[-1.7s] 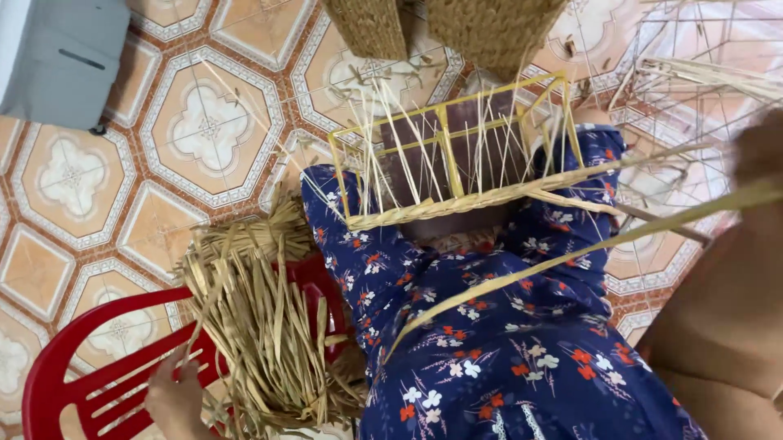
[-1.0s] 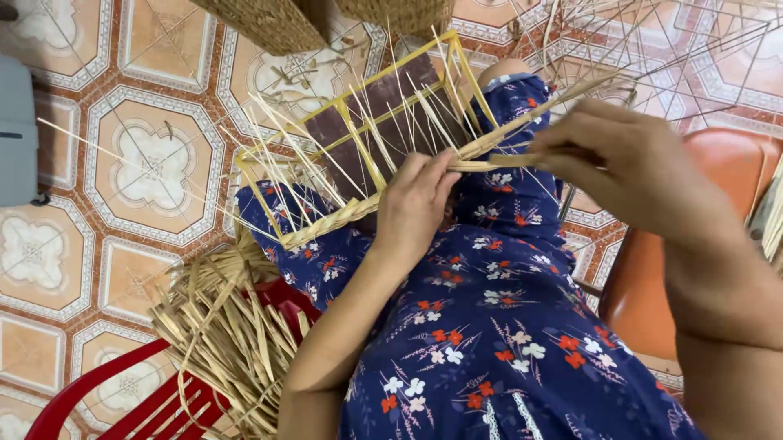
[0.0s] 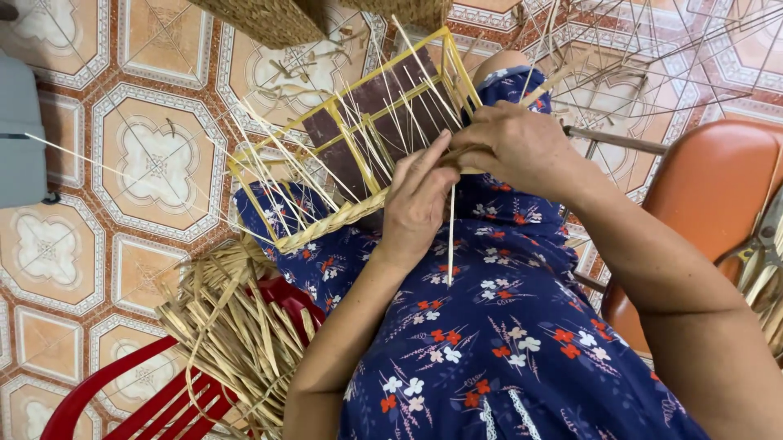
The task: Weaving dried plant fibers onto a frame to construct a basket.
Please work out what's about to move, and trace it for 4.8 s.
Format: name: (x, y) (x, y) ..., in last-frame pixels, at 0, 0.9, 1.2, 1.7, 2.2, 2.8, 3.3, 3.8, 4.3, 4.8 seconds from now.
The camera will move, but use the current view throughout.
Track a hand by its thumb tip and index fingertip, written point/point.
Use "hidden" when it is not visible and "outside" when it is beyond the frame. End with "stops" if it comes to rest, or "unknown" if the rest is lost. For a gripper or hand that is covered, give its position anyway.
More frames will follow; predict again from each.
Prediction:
long dried fiber strand: (544, 88) (668, 122) (543, 105) (549, 60) hidden hidden hidden hidden hidden hidden
left hand: (453, 175)/(452, 176) (465, 157)/(466, 150) (461, 154)/(456, 150) (462, 140)/(462, 143) (454, 155)/(450, 129) (467, 134)/(465, 127) (486, 139)/(483, 131) (480, 135)/(472, 136) (478, 127)/(467, 137) (469, 124)/(466, 122)
right hand: (460, 160)/(457, 144) (517, 125)/(519, 118) (477, 162)/(470, 141) (540, 98)/(528, 109) (503, 129)/(512, 117) (492, 163)/(501, 152) (498, 128)/(511, 112) (512, 138)/(511, 133) (460, 90)/(465, 79) (503, 102)/(500, 93)

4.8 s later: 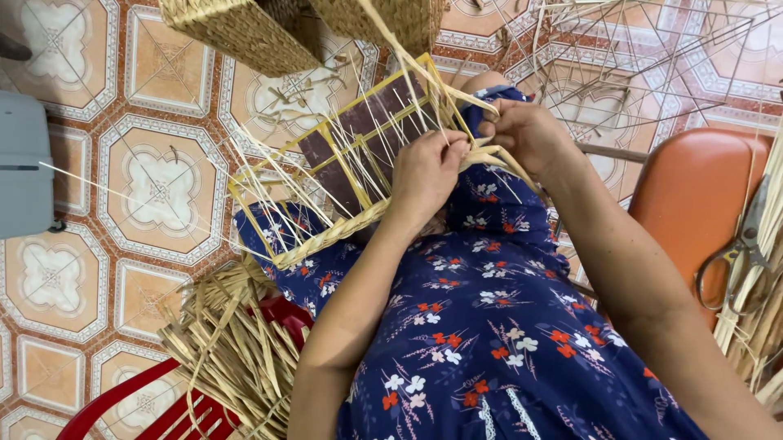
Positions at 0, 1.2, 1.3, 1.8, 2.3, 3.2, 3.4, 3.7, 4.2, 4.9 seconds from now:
yellow wire basket frame, partly woven: (355, 165) (359, 169) (358, 168) (358, 175) (335, 175) (366, 170) (372, 181) (363, 196) (364, 198) (359, 206)
left hand: (463, 145)/(460, 144) (465, 154)/(477, 129) (465, 154)/(478, 131) (476, 154)/(474, 146) (447, 121)/(432, 119) (309, 261)/(306, 240) (319, 284)/(319, 259) (325, 298)/(325, 282) (325, 293)/(330, 276) (330, 297)/(325, 285)
right hand: (495, 124)/(491, 116) (543, 145)/(535, 128) (508, 171)/(505, 140) (500, 150)/(496, 145) (578, 65)/(556, 68) (473, 130)/(446, 134) (481, 134)/(460, 143) (480, 147)/(467, 111) (440, 285)/(418, 263) (406, 366)/(381, 373)

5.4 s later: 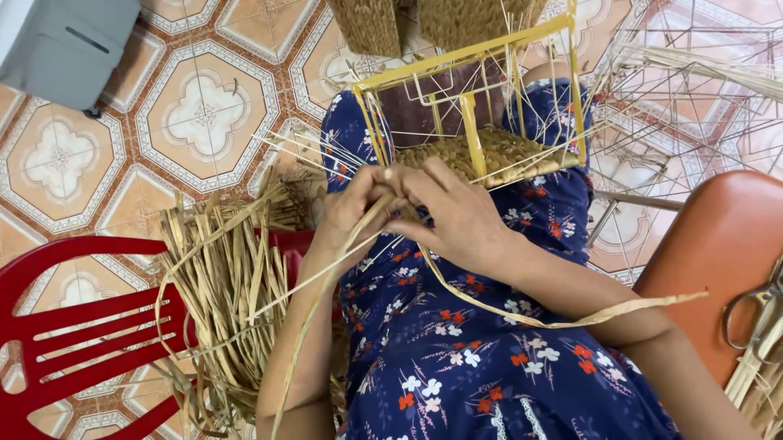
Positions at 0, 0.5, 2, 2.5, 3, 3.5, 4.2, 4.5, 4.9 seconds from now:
yellow wire basket frame, partly woven: (473, 116) (469, 119) (473, 132) (477, 127) (481, 124) (475, 130) stops
left hand: (401, 198)/(395, 180) (401, 204)/(404, 195) (395, 200)/(400, 201) (395, 200)/(401, 203) (399, 198)/(403, 201) (401, 203)/(403, 206) (403, 207)/(405, 206) (400, 204)/(405, 204) (402, 207)/(410, 202)
right hand: (394, 230)/(396, 185) (423, 189)/(408, 175) (403, 218)/(409, 217) (413, 223)/(410, 217) (421, 229)/(412, 219) (425, 231)/(410, 220) (441, 232)/(438, 232) (461, 265)/(418, 273) (453, 250)/(424, 232)

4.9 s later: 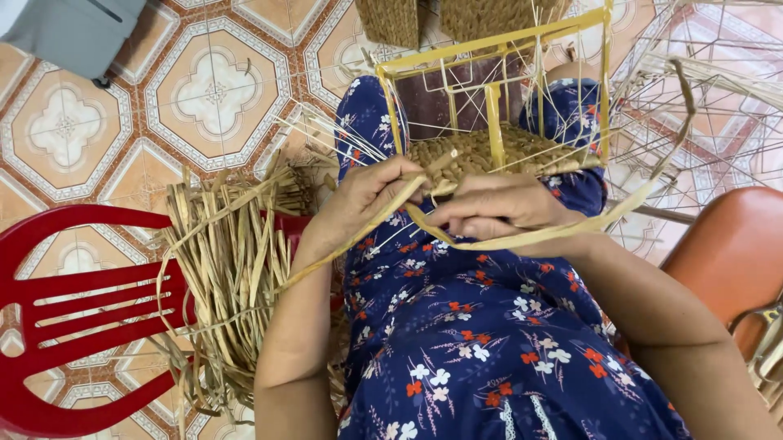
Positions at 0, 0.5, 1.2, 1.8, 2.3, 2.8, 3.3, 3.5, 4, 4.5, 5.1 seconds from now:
left hand: (415, 184)/(424, 181) (421, 185)/(431, 165) (429, 182)/(441, 168) (419, 174)/(430, 160) (422, 172)/(430, 163) (434, 181)/(433, 169) (425, 174)/(424, 170) (424, 171)/(422, 169) (446, 182)/(451, 156) (428, 164)/(437, 164) (444, 159)/(440, 152)
right hand: (467, 228)/(438, 209) (441, 204)/(410, 163) (464, 190)/(450, 173) (513, 236)/(491, 214) (466, 260)/(473, 229) (524, 148)/(501, 155) (459, 176)/(450, 164) (501, 151)/(497, 141) (477, 162)/(464, 148) (537, 183)/(548, 176) (475, 210)/(487, 191)

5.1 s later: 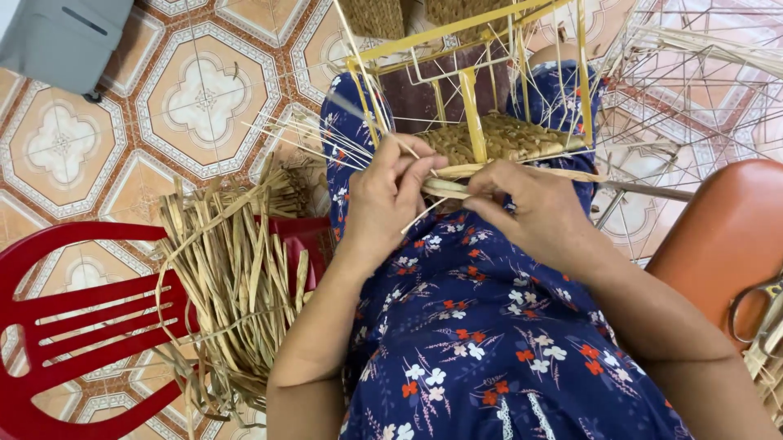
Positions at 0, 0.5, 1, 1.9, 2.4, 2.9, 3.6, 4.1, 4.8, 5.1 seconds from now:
yellow wire basket frame, partly woven: (472, 98) (472, 100) (476, 96) (474, 96) (473, 100) (470, 107) (469, 101) (455, 106) (457, 95) (461, 92)
long dried fiber strand: hidden hidden hidden hidden hidden hidden hidden hidden (170, 231) (155, 196)
left hand: (431, 158)/(426, 151) (441, 163)/(432, 159) (441, 166)/(435, 158) (438, 166)/(433, 160) (440, 169)/(435, 163) (441, 172)/(440, 164) (456, 167)/(452, 165) (423, 165)/(428, 147) (191, 234)/(186, 236) (157, 221)/(160, 221)
right hand: (467, 208)/(478, 187) (477, 208)/(480, 188) (471, 195)/(458, 209) (505, 190)/(497, 194) (476, 206)/(461, 197) (479, 210)/(478, 209) (477, 143)/(462, 151) (464, 163)/(465, 159) (507, 171)/(502, 165) (498, 192)/(486, 180)

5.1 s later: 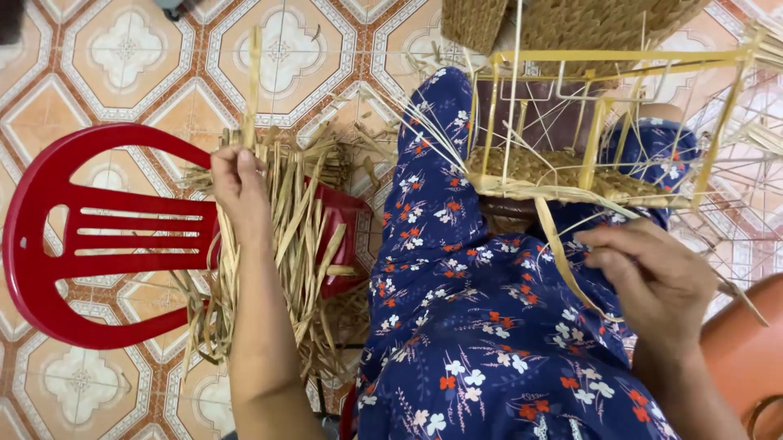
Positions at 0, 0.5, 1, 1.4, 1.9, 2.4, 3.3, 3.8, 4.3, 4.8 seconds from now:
yellow wire basket frame, partly woven: (596, 132) (596, 132) (614, 131) (606, 130) (601, 132) (600, 134) (607, 127) (598, 132) stops
long dried fiber strand: (250, 128) (646, 291) (740, 257) (747, 258) (734, 237) (630, 227) hidden hidden hidden hidden
left hand: (243, 152)/(245, 153) (511, 267)/(518, 251) (586, 198)/(590, 177) (564, 210)/(569, 201) (569, 211)/(568, 202) (574, 193)/(577, 181) (588, 196)/(574, 196) (603, 186)/(595, 187) (594, 213)/(610, 177) (590, 210)/(603, 181)
right hand: (610, 243)/(604, 227) outside/(755, 296) outside (606, 209)/(614, 196) (583, 202)/(596, 193) (623, 253)/(629, 239) (610, 188)/(612, 168) (611, 165)/(593, 133) (631, 170)/(625, 129) (716, 218)/(708, 219)

